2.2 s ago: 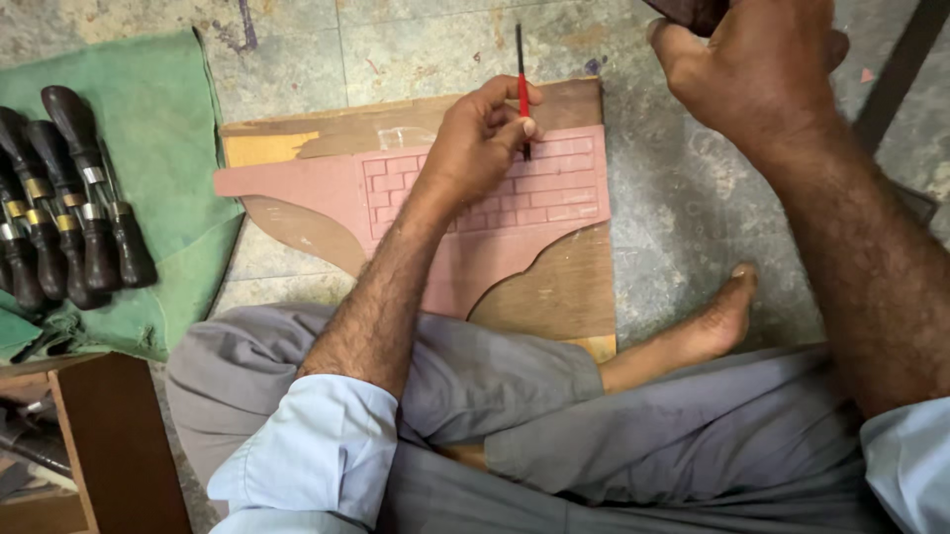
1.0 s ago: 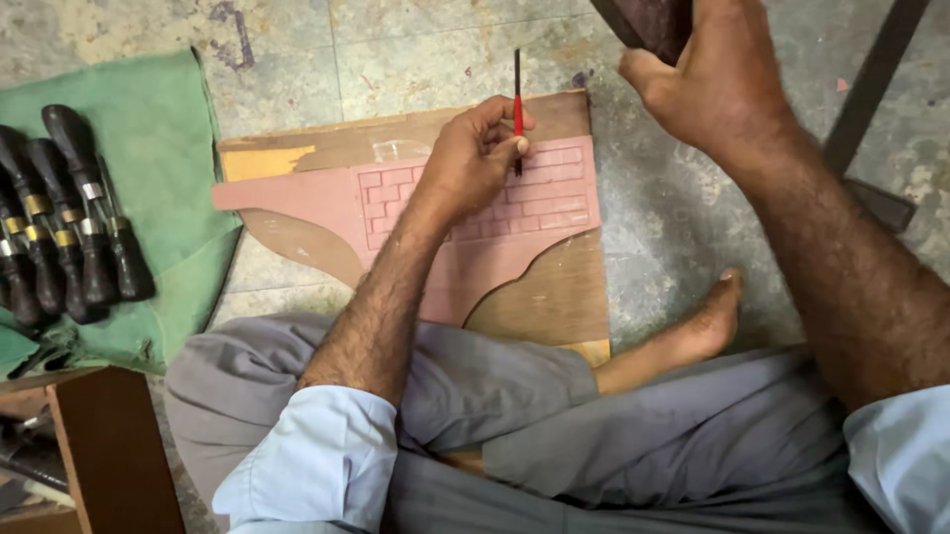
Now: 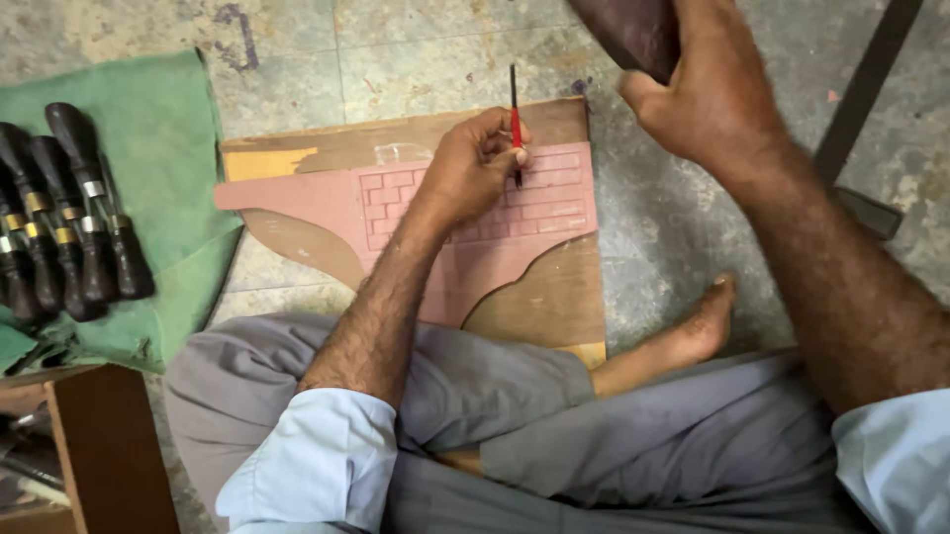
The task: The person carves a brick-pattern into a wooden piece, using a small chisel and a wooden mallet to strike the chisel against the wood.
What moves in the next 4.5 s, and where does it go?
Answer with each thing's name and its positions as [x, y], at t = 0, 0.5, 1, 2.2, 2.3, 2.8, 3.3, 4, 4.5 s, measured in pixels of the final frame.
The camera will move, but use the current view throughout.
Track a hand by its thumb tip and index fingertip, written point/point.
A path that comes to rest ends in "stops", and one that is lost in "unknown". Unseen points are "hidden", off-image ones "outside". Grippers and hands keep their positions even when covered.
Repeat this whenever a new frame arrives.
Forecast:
small red-handled chisel: [515, 126] [512, 109] [508, 108] [515, 115] [514, 117] [557, 268] [468, 82] [508, 189] hidden
dark wooden mallet: [650, 36] [637, 44] [672, 30] [629, 47] [626, 45] [669, 36] [692, 30] [579, 311] [601, 254]
left hand: [526, 154]/[529, 142] [518, 134]/[525, 117] [517, 136]/[524, 119] [520, 147]/[524, 131] [521, 149]/[525, 133] [539, 234]/[562, 235] [485, 97]/[483, 78] [504, 201]/[527, 180] [508, 209]/[528, 181]
right hand: [623, 80]/outside [646, 85]/[651, 14] [655, 58]/[677, 40] [629, 76]/[645, 44] [635, 78]/[648, 44] [655, 59]/[682, 42] [668, 62]/[701, 39] [597, 346]/[566, 271] [620, 291]/[611, 218]

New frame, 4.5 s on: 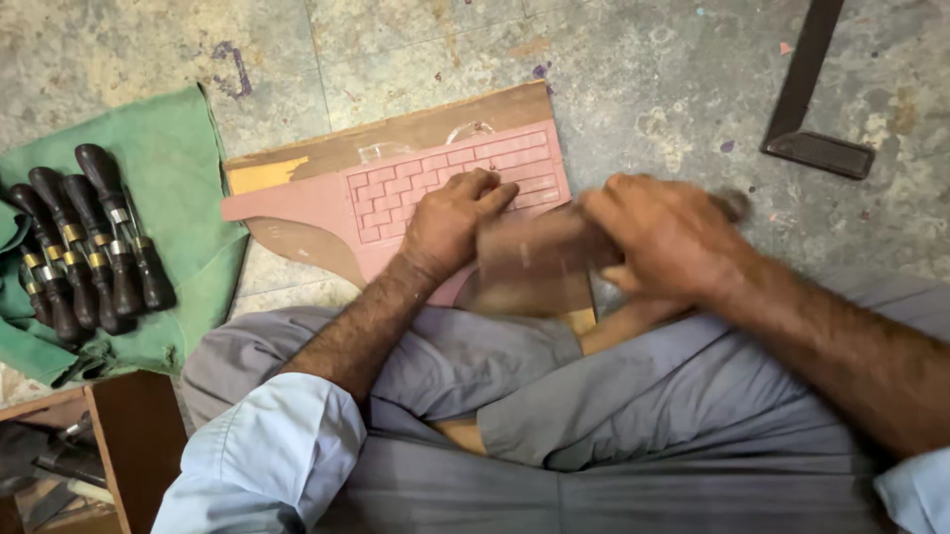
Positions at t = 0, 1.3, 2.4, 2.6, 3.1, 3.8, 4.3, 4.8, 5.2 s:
small red-handled chisel: hidden hidden [449, 88] [501, 134] [377, 78] [490, 120] [502, 135] stops
dark wooden mallet: [579, 249] [590, 233] [647, 133] [685, 76] [683, 84] [667, 63] [619, 80] [628, 72] [637, 64]
left hand: [494, 215]/[510, 188] [492, 211]/[507, 184] [451, 102]/[457, 92] [508, 128]/[512, 127] [401, 70]/[386, 68] [501, 144]/[499, 122] [510, 162]/[511, 150] stops
right hand: [601, 284]/[584, 214] [603, 268]/[594, 206] [639, 194]/[667, 121] [658, 135]/[709, 69] [664, 139]/[705, 82] [642, 102]/[663, 52] [619, 117]/[625, 47] [624, 106]/[629, 35] [623, 96]/[639, 41]

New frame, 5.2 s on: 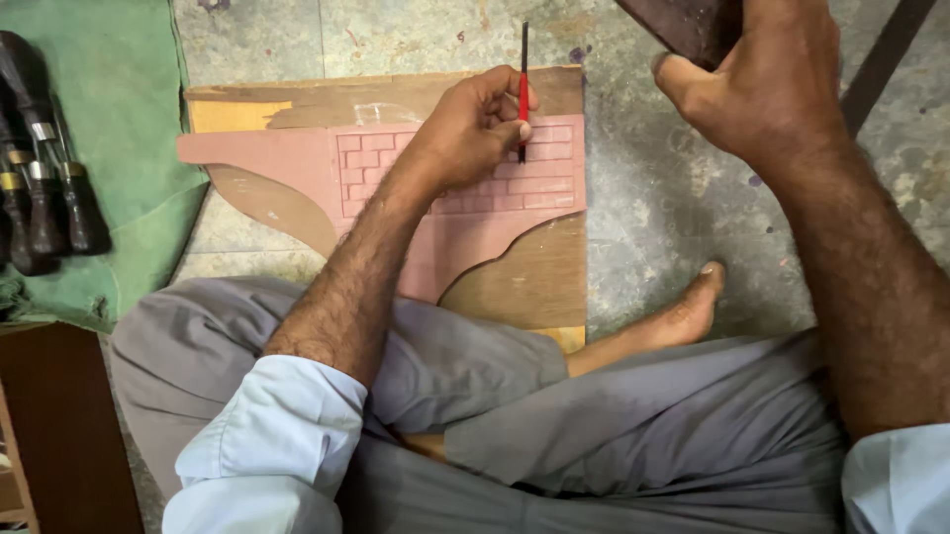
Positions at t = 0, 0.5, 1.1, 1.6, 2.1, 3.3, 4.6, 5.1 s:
small red-handled chisel: [524, 93] [524, 95] [528, 96] [532, 95] [529, 103] [445, 53] [529, 98] [531, 103]
left hand: [529, 130]/[532, 113] [530, 130]/[533, 116] [533, 130]/[538, 113] [535, 130]/[538, 118] [534, 138]/[536, 124] [485, 93]/[460, 47] [537, 130]/[542, 112] [539, 133]/[543, 117]
right hand: [677, 64]/outside [663, 62]/outside [661, 62]/outside [666, 52]/outside [667, 56]/outside [681, 79]/outside [680, 87]/[700, 5] [675, 82]/[701, 4]

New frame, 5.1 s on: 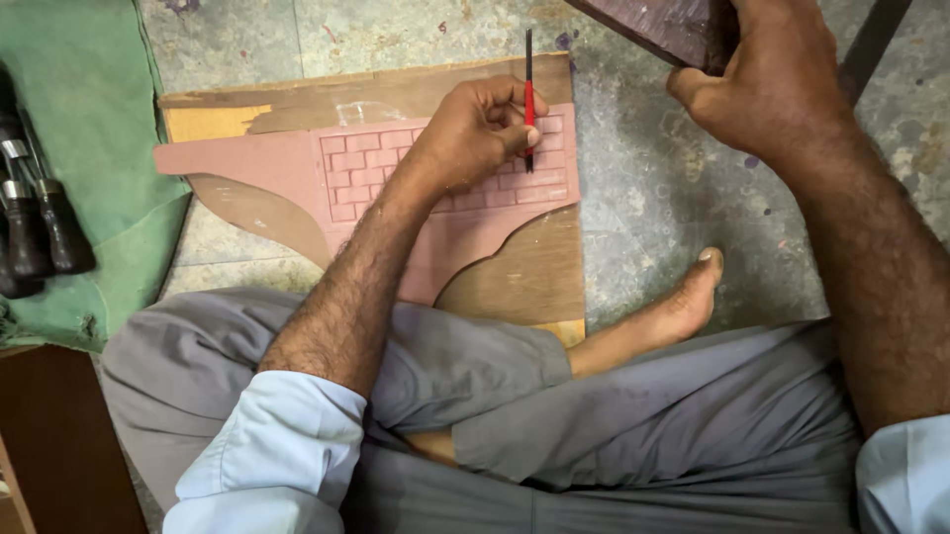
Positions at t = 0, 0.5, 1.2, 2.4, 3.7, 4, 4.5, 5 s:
small red-handled chisel: [530, 102] [531, 103] [539, 110] [531, 116] hidden [542, 225] [540, 214] [542, 212]
dark wooden mallet: [693, 31] [707, 29] [707, 22] [704, 1] [665, 323] [646, 323] [651, 295] [656, 283]
left hand: [538, 133]/[542, 116] [538, 134]/[545, 119] [542, 143]/[541, 136] [539, 150]/[538, 142] [523, 233]/[550, 204] [526, 249]/[561, 220] [528, 240]/[557, 212] [531, 241]/[557, 212]
right hand: [676, 79]/[703, 0] [682, 69]/[704, 5] [673, 61]/outside [677, 60]/outside [682, 360]/[653, 264] [668, 360]/[631, 276] [678, 325]/[653, 246] [684, 320]/[658, 246]

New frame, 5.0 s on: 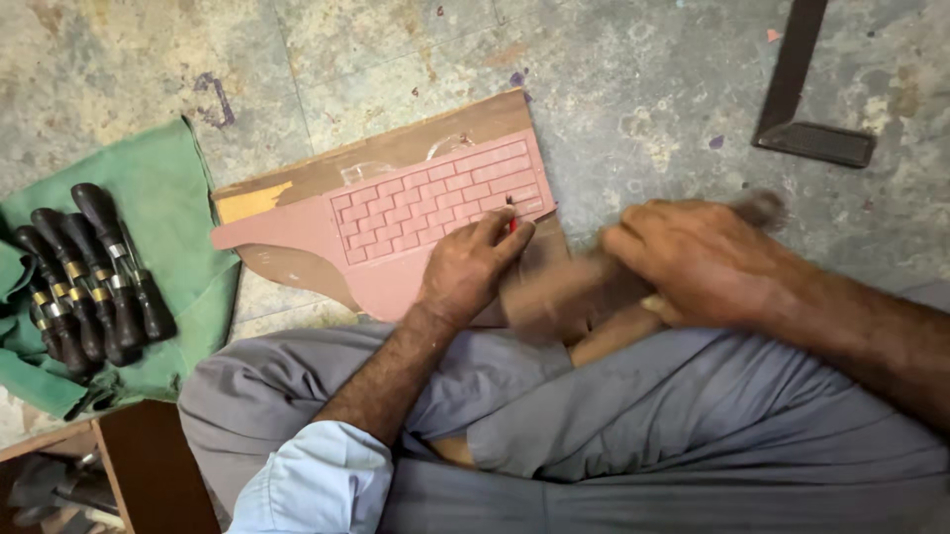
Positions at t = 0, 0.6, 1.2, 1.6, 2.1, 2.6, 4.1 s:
small red-handled chisel: [512, 228] [508, 227] [493, 198] [484, 180] [418, 44] [441, 53] [469, 55]
dark wooden mallet: [613, 276] [619, 271] [623, 253] [685, 120] outside hidden outside
left hand: [508, 255]/[525, 226] [505, 249]/[521, 223] [493, 215]/[499, 194] [478, 164]/[486, 178] [445, 55]/[434, 40] [462, 81]/[460, 57] [477, 86]/[475, 74]
right hand: [648, 307]/[607, 242] [644, 309]/[606, 249] [643, 283]/[625, 225] [683, 178]/[702, 95] outside unknown

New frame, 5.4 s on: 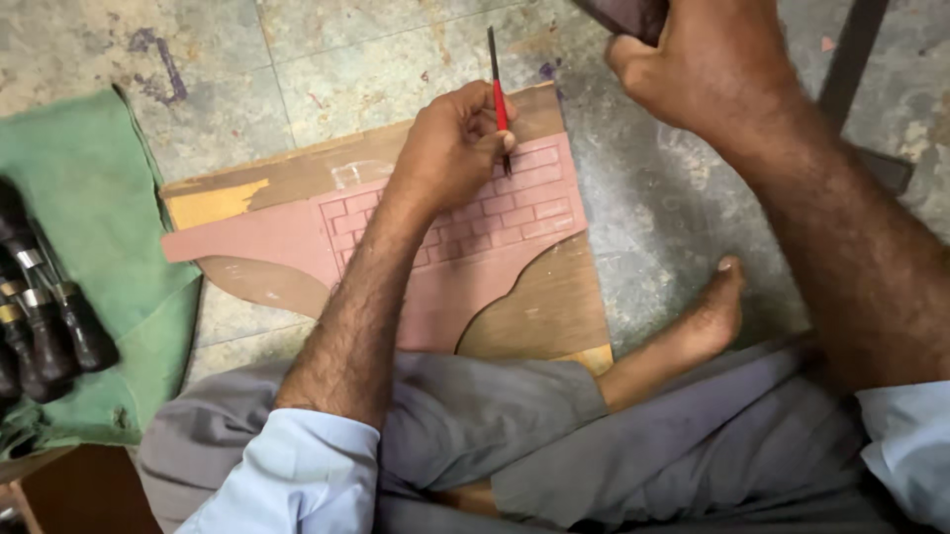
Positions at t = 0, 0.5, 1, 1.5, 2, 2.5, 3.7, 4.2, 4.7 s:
small red-handled chisel: [500, 104] [447, 67] [467, 96] hidden hidden hidden [511, 186] [479, 100] [514, 85]
dark wooden mallet: [638, 16] [660, 11] [751, 33] [644, 328] [653, 256] [645, 261] [645, 261] [812, 18] outside
left hand: [514, 136]/[512, 121] [476, 99]/[473, 81] [485, 110]/[478, 105] [503, 214]/[523, 187] [509, 215]/[530, 190] [507, 215]/[531, 186] [511, 209]/[531, 183] [486, 106]/[473, 70] [523, 107]/[521, 67]
right hand: [634, 48]/[657, 15] [651, 51]/[678, 31] [726, 102]/[754, 12] [674, 365]/[626, 288] [676, 299]/[653, 208] [671, 304]/[650, 226] [667, 298]/[649, 225] [766, 105]/outside [703, 16]/outside

